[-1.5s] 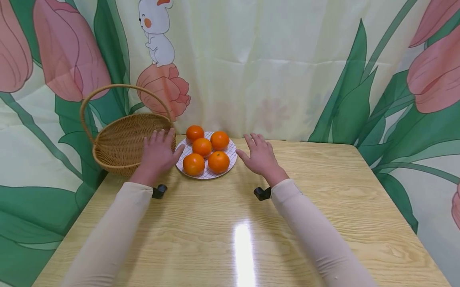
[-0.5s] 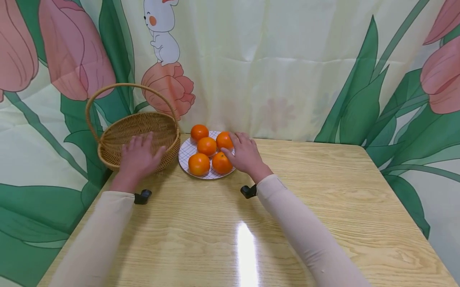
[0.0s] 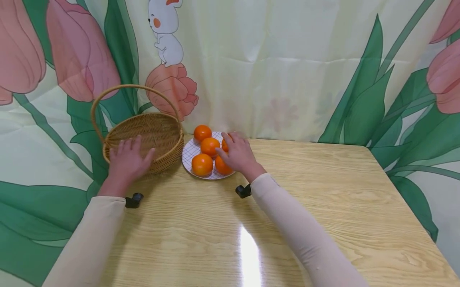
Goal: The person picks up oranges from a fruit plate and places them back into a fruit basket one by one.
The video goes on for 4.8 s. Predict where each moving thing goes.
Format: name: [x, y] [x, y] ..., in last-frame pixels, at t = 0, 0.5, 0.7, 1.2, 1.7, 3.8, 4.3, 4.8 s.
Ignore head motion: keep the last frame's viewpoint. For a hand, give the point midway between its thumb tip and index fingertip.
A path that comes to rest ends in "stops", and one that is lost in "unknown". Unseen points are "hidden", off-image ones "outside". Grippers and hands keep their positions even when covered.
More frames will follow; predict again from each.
left hand: [147, 142] [135, 146] [130, 147] [122, 149] [115, 148] [114, 155] [117, 152] [118, 151]
right hand: [221, 141] [209, 141] [205, 140] [196, 142] [188, 141] [187, 152] [195, 161] [196, 164]

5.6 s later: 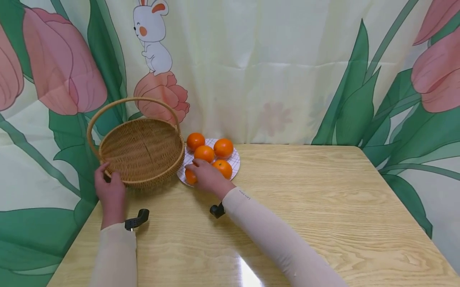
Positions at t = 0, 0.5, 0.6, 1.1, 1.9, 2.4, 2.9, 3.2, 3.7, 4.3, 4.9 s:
orange: [195, 173] [194, 170] [193, 167] [187, 157] [169, 151] [160, 155] [155, 159] [154, 161] [155, 167] [147, 165] [147, 165]
right hand: [191, 176] [189, 171] [190, 168] [185, 158] [167, 151] [158, 154] [154, 159] [153, 162] [156, 163] [182, 157] [201, 160]

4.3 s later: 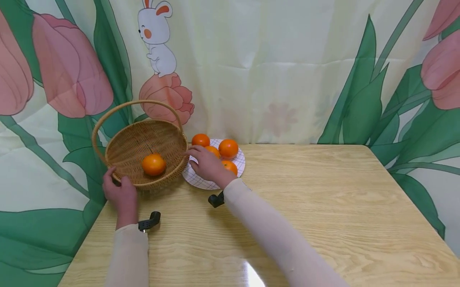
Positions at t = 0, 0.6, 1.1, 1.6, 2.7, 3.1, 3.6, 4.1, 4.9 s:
orange: [228, 171] [228, 171] [228, 171] [224, 170] [216, 159] [205, 155] [193, 151] [182, 149] [166, 153]
right hand: [188, 158] [206, 161] [219, 167] [221, 170] [212, 160] [202, 154] [190, 152] [178, 148] [163, 151]

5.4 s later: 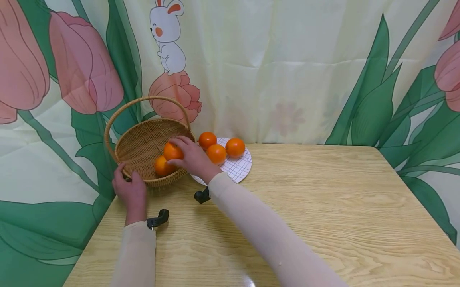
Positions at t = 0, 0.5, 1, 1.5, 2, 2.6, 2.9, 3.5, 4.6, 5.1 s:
orange: [173, 151] [175, 155] [176, 163] stops
right hand: [169, 151] [170, 155] [177, 153] [193, 150] [205, 150] [209, 153] [210, 154] [211, 156] [214, 155] [213, 151]

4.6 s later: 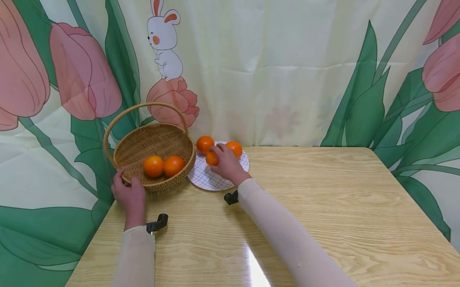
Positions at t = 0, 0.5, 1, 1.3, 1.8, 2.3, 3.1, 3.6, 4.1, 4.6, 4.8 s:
orange: [215, 158] [213, 154] [209, 150] [205, 149] [199, 149] [190, 150] [177, 154] [173, 156] [169, 161] [167, 165] [166, 169]
right hand: [212, 158] [210, 154] [207, 151] [203, 150] [196, 149] [188, 151] [175, 156] [170, 159] [165, 163] [162, 166] [162, 166]

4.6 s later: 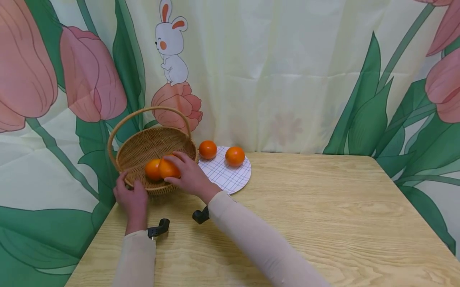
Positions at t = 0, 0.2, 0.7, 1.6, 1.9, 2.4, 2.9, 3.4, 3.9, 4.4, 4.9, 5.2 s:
orange: [170, 168] [168, 172] [154, 176] stops
right hand: [165, 169] [166, 169] [181, 165] [209, 157] [215, 156] [223, 155] [227, 156] [228, 156] [230, 156] stops

